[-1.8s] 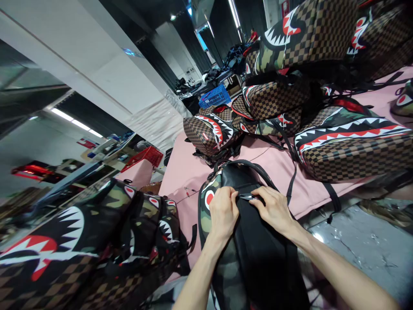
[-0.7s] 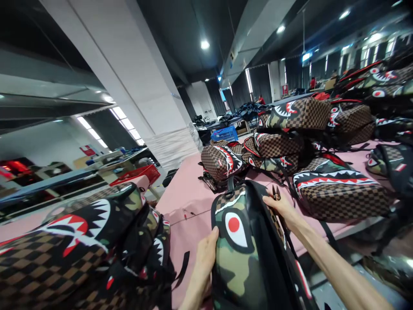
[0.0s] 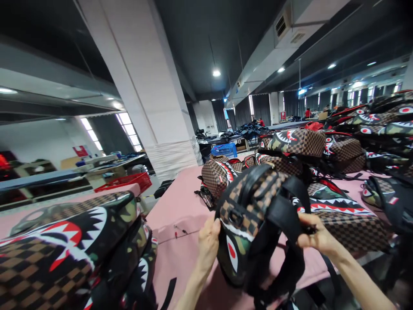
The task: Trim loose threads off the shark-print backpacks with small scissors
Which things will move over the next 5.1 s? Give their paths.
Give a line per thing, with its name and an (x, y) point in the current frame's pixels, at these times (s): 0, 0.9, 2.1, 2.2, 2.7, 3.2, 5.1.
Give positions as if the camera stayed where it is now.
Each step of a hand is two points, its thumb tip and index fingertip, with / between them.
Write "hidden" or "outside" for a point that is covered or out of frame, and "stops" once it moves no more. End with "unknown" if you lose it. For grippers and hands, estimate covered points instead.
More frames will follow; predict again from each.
shark-print checkered and camo backpack: (259, 234) (266, 233) (258, 229) (259, 230) (269, 231) (281, 237) (283, 228)
small thread scissors: (308, 229) hidden (280, 225) (280, 223) (278, 222) (289, 227) (296, 206)
right hand: (294, 233)/(284, 219) (306, 222)/(300, 212) (271, 218)/(279, 227) (270, 215)/(278, 225) (274, 213)/(276, 223) (282, 218)/(284, 227) (307, 207)/(304, 201)

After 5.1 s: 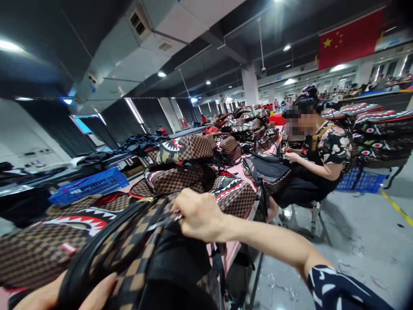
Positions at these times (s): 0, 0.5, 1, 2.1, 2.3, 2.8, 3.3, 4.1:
shark-print checkered and camo backpack: (148, 263) (141, 263) (131, 281) outside outside outside outside (144, 308)
small thread scissors: (165, 223) (179, 217) (161, 213) (141, 196) (115, 219) hidden hidden (161, 194)
right hand: (176, 217)/(174, 212) (186, 217)/(181, 216) (175, 208)/(173, 205) (114, 218)/(111, 215) (109, 236)/(96, 243) (82, 243)/(121, 236) (86, 244)/(128, 233) (149, 211)/(167, 208)

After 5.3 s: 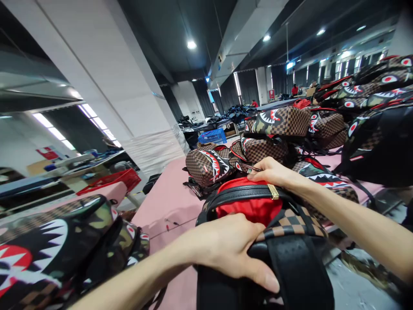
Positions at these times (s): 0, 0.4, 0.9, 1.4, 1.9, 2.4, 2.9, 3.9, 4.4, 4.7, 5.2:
shark-print checkered and camo backpack: (265, 254) (263, 253) (261, 259) (263, 258) (243, 237) (242, 245) (244, 247) (240, 251) (247, 251) stops
small thread scissors: (250, 168) (253, 169) (259, 169) (279, 181) (319, 196) (289, 208) (293, 211) (257, 209) (236, 208) (233, 208) (238, 221)
left hand: (281, 288)/(265, 251) (274, 257)/(283, 232) (226, 192)/(230, 189) (232, 196)/(229, 206) (214, 178)/(215, 184) (204, 175)/(205, 175) (224, 230)/(237, 231) (218, 235)/(210, 233) (233, 224)/(221, 225) stops
right hand: (248, 178)/(253, 183) (250, 181)/(253, 185) (250, 180)/(254, 184) (263, 191)/(259, 192) (296, 188)/(297, 200) (266, 217)/(274, 226) (271, 216)/(283, 225) (253, 203)/(245, 200) (251, 201)/(239, 205) (247, 200)/(237, 204) (242, 210)/(241, 211)

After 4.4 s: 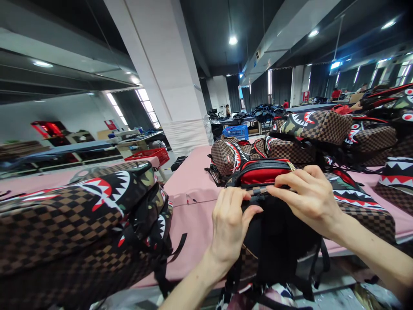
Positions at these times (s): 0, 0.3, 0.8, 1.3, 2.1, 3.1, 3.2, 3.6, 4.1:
shark-print checkered and camo backpack: (271, 228) (270, 228) (271, 227) (274, 227) (277, 232) (271, 227) (273, 229) (267, 226) (261, 221)
small thread scissors: (266, 191) (263, 190) (265, 202) (278, 196) (279, 196) (318, 183) (324, 183) (340, 235) (285, 231)
left hand: (258, 205)/(249, 202) (258, 205)/(249, 203) (257, 204)/(248, 202) (256, 198)/(259, 192) (254, 193)/(255, 199) (255, 225)/(265, 225) (268, 226)/(276, 226) (259, 220)/(263, 216) (243, 205)/(243, 198)
right hand: (280, 188)/(269, 189) (278, 186)/(267, 189) (270, 194)/(269, 195) (285, 194)/(282, 185) (286, 195)/(283, 196) (322, 187)/(310, 179) (333, 184)/(318, 174) (313, 222)/(312, 223) (275, 218)/(282, 224)

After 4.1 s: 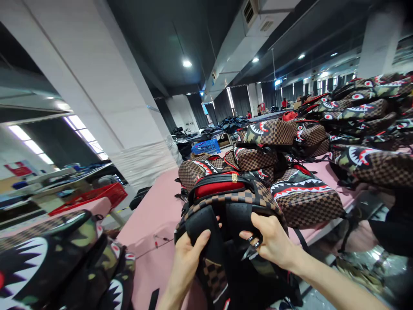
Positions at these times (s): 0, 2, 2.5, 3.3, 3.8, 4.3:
shark-print checkered and camo backpack: (231, 241) outside outside outside (234, 276) (232, 274)
small thread scissors: (254, 242) hidden outside (263, 261) (239, 227) (240, 227)
right hand: (244, 232)/(251, 235) outside outside (235, 204)/(243, 208) (230, 236)/(239, 237) (231, 236)/(240, 238)

